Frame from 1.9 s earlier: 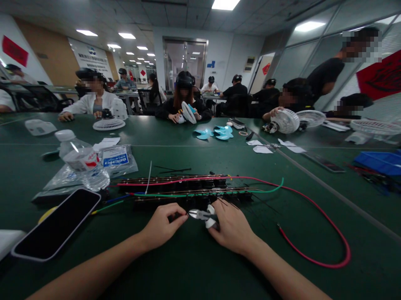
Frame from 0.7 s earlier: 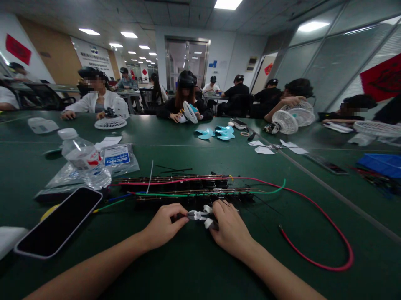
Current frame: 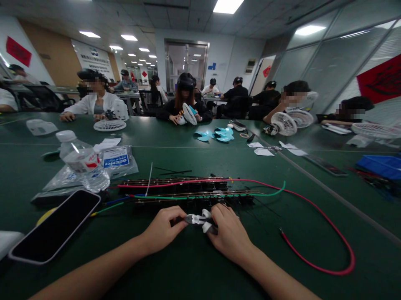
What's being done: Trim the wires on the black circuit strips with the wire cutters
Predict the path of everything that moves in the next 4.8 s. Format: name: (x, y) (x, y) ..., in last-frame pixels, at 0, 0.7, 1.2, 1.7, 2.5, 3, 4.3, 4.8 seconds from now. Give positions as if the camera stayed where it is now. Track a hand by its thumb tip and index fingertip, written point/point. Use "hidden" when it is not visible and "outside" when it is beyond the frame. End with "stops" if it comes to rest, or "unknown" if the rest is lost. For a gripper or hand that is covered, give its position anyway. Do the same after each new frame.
right hand: (211, 225)/(211, 222) (211, 227)/(208, 216) (213, 230)/(211, 223) (213, 228)/(210, 221) (213, 228)/(212, 222) (212, 227)/(210, 219) (210, 230)/(207, 211) (212, 231)/(208, 216)

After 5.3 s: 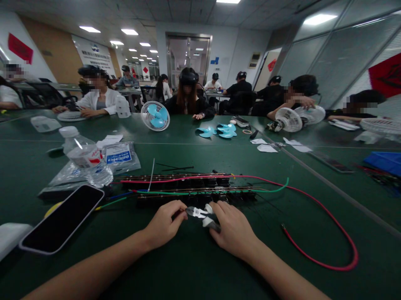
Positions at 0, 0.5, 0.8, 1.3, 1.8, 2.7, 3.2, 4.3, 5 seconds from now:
right hand: (214, 225)/(209, 207) (213, 225)/(207, 200) (213, 225)/(207, 200) (212, 226)/(209, 212) (213, 225)/(212, 215) (213, 226)/(206, 203) (213, 226)/(207, 209) (212, 225)/(209, 213) (212, 225)/(210, 214)

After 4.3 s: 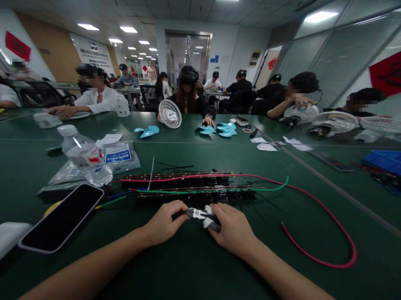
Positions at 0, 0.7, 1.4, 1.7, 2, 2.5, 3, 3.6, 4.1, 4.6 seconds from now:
right hand: (212, 223)/(209, 212) (212, 224)/(209, 212) (212, 223)/(205, 203) (212, 224)/(205, 203) (212, 223)/(206, 207) (212, 225)/(205, 206) (210, 223)/(206, 209) (211, 227)/(208, 216) (211, 225)/(205, 208) (212, 227)/(205, 210)

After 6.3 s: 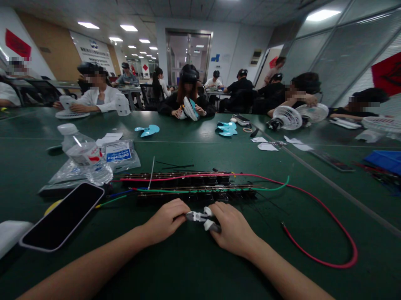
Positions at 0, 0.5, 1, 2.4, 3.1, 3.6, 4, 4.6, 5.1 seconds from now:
right hand: (213, 226)/(209, 215) (213, 226)/(208, 214) (213, 227)/(205, 206) (215, 227)/(205, 205) (214, 227)/(205, 203) (213, 227)/(204, 203) (213, 226)/(205, 204) (213, 226)/(205, 207) (212, 225)/(206, 210)

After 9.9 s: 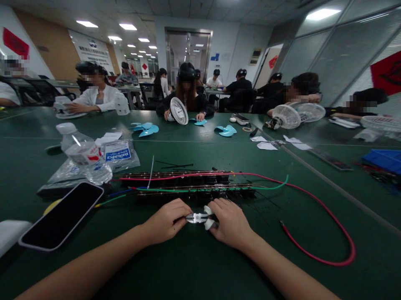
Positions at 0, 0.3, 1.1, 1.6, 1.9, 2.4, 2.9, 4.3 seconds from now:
right hand: (212, 221)/(210, 214) (211, 221)/(208, 210) (210, 220)/(209, 211) (210, 220)/(209, 211) (210, 220)/(208, 210) (211, 221)/(209, 211) (211, 221)/(206, 204) (212, 219)/(209, 209)

